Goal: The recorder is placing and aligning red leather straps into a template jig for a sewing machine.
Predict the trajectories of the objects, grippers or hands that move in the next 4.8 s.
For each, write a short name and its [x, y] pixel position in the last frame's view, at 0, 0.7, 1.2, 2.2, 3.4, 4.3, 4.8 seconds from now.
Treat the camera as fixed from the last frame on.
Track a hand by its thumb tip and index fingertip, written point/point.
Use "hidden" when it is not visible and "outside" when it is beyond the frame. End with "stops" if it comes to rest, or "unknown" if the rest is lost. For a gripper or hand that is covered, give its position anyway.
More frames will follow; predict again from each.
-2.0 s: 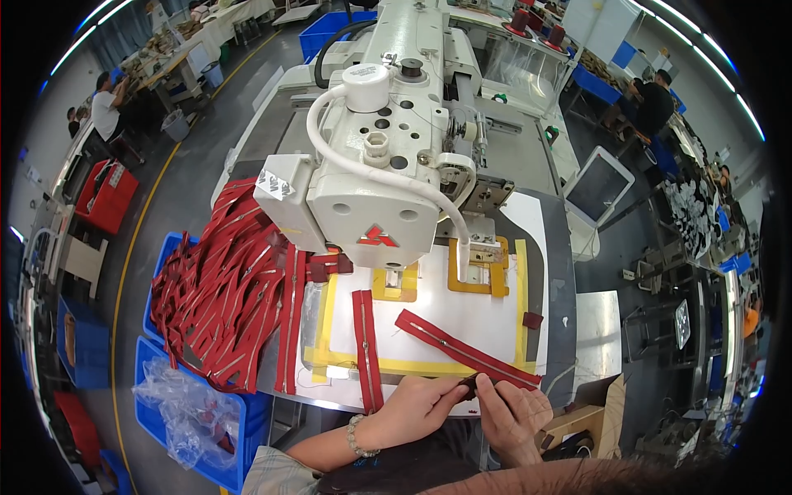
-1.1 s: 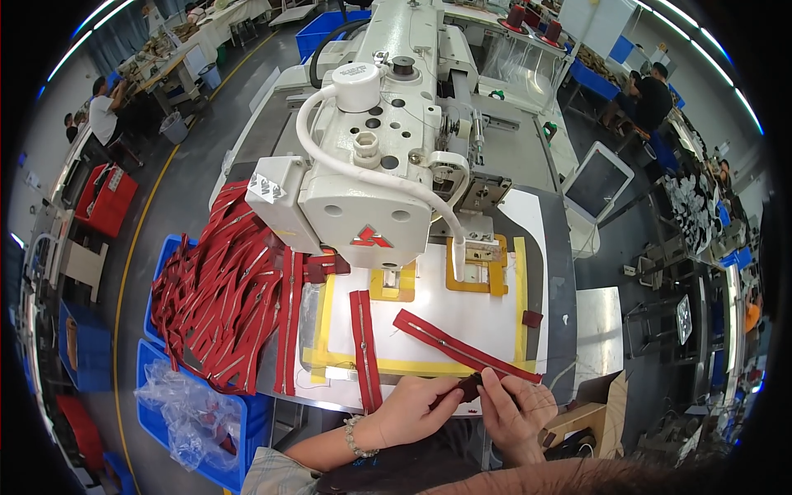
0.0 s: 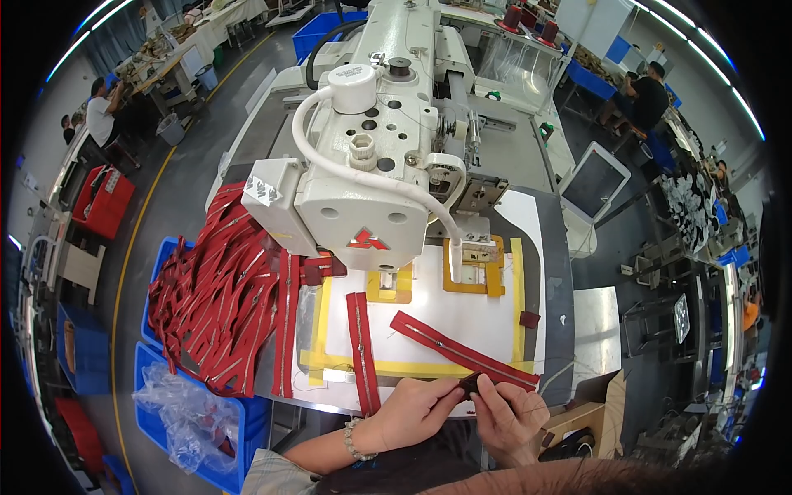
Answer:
black thread snips: [501, 396] [493, 394] [506, 395] [506, 396] [534, 348] [507, 394] [503, 398]
left hand: [460, 392]/[459, 390] [463, 395]/[462, 392] [461, 391]/[466, 382] [462, 391]/[461, 388] [459, 374]/[459, 387] [456, 398]/[453, 395] [454, 405]/[457, 396]
right hand: [478, 395]/[482, 378] [486, 395]/[476, 381] [481, 395]/[485, 378] [482, 394]/[487, 376] [530, 353]/[540, 336] [487, 400]/[478, 385] [500, 401]/[478, 385]

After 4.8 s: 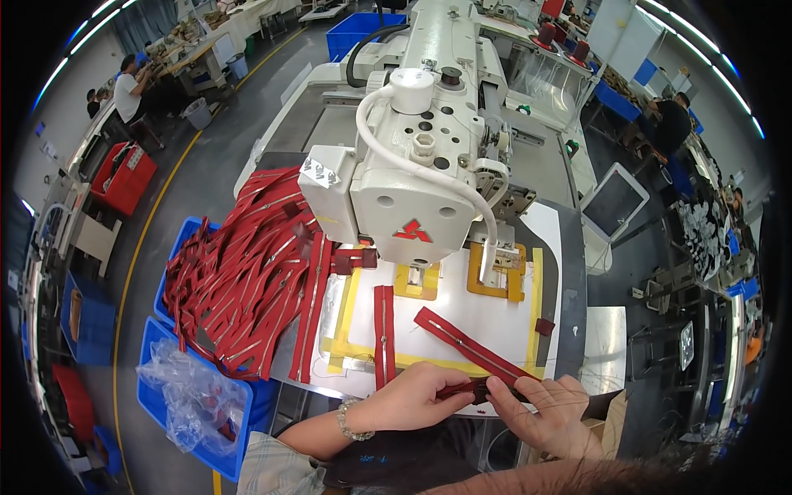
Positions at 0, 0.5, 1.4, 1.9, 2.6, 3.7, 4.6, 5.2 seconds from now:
black thread snips: [517, 395] [512, 391] [512, 386] [509, 388] [518, 390] [548, 378] [520, 383] [508, 385]
right hand: [514, 398]/[495, 380] [512, 398]/[491, 382] [509, 394]/[488, 377] [504, 396]/[486, 382] [500, 396]/[495, 377] [523, 384]/[526, 364] [499, 390]/[493, 370] [508, 394]/[487, 377]

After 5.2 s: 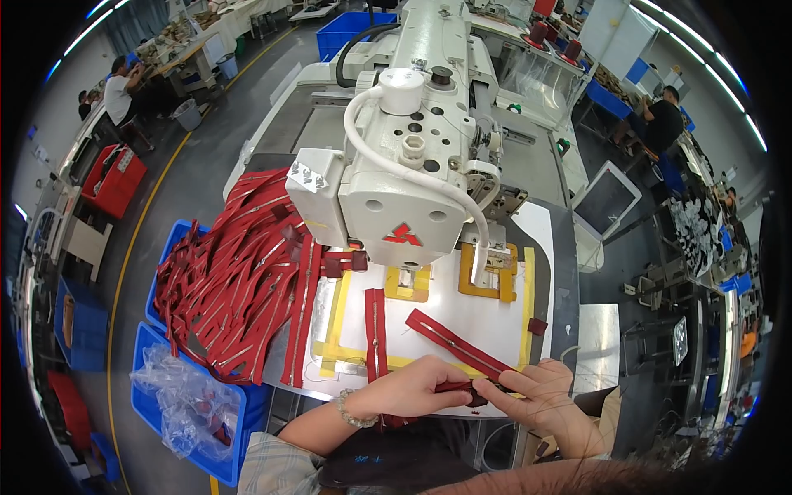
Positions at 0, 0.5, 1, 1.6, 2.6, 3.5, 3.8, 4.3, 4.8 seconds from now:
red zipper with dark red leather end tab: [473, 394] [474, 384] [470, 386] [471, 389] [477, 385] [476, 390] [481, 387] [472, 341] [464, 338]
black thread snips: [504, 387] [517, 388] [506, 392] [503, 391] [511, 392] [508, 396] [526, 382] [500, 337] [517, 343]
left hand: [473, 400]/[471, 394] [466, 393]/[467, 389] [462, 396]/[464, 392] [465, 401]/[464, 396] [466, 395]/[467, 391] [468, 402]/[464, 398] [469, 397]/[469, 392] [452, 357]/[465, 321] [443, 359]/[459, 331]
right hand: [504, 396]/[482, 380] [497, 393]/[487, 379] [502, 397]/[482, 382] [500, 397]/[481, 386] [504, 397]/[489, 383] [504, 402]/[484, 388] [511, 388]/[516, 371] [486, 346]/[494, 331] [464, 341]/[455, 346]

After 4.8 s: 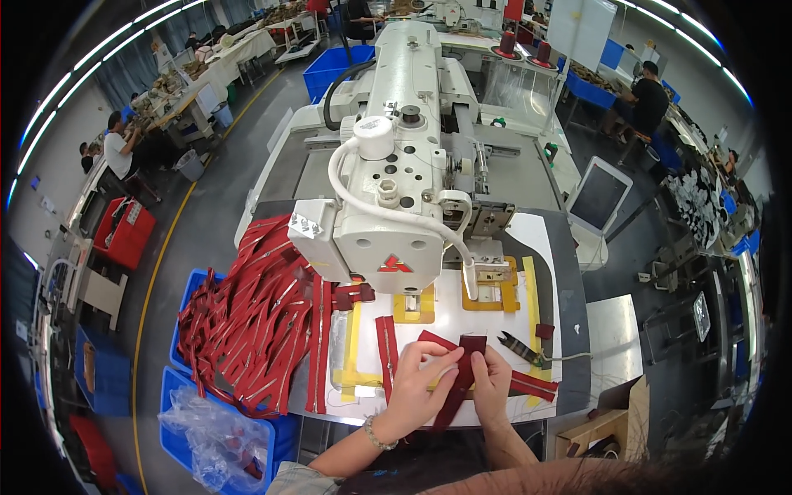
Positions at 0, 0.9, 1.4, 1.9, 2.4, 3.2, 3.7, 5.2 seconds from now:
red zipper with dark red leather end tab: [470, 351] [472, 377] [476, 375] [475, 360] [465, 369] [475, 371] [467, 369] [473, 382]
left hand: [453, 373]/[464, 345] [465, 375]/[467, 374] [463, 380]/[460, 379] [451, 367]/[450, 366] [452, 373]/[446, 371] [450, 423]/[419, 432] [465, 391]/[450, 372] [470, 377]/[457, 367]
right hand: [471, 354]/[464, 360] [464, 378]/[467, 377] [468, 371]/[472, 373] [480, 362]/[488, 367] [472, 366]/[469, 371] [486, 360]/[480, 369] [482, 367]/[478, 375] [475, 372]/[473, 376]

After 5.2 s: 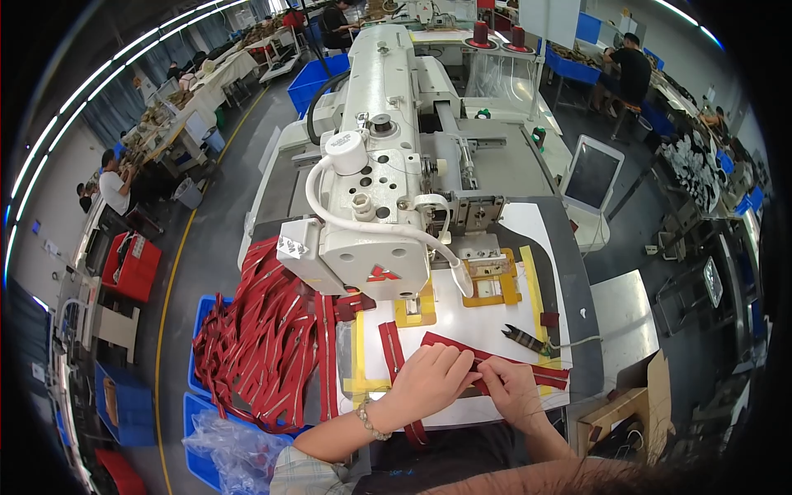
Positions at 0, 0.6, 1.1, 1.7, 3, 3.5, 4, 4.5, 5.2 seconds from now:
red zipper with dark red leather end tab: [479, 379] [474, 394] [471, 382] [455, 379] [471, 391] [486, 387] [485, 390] [462, 397] [418, 379]
left hand: [475, 374]/[461, 366] [456, 400]/[441, 403] [443, 420]/[401, 430] [463, 402]/[419, 407] [436, 413]/[413, 426] [426, 419]/[400, 418] [469, 398]/[465, 387] [471, 413]/[467, 378] [418, 382]/[419, 365]
right hand: [480, 368]/[479, 373] [468, 383]/[464, 396] [483, 374]/[480, 386] [466, 371]/[457, 386] [480, 376]/[479, 385] [490, 377]/[486, 386] [487, 383]/[485, 388] [463, 395]/[467, 387] [498, 375]/[496, 363]

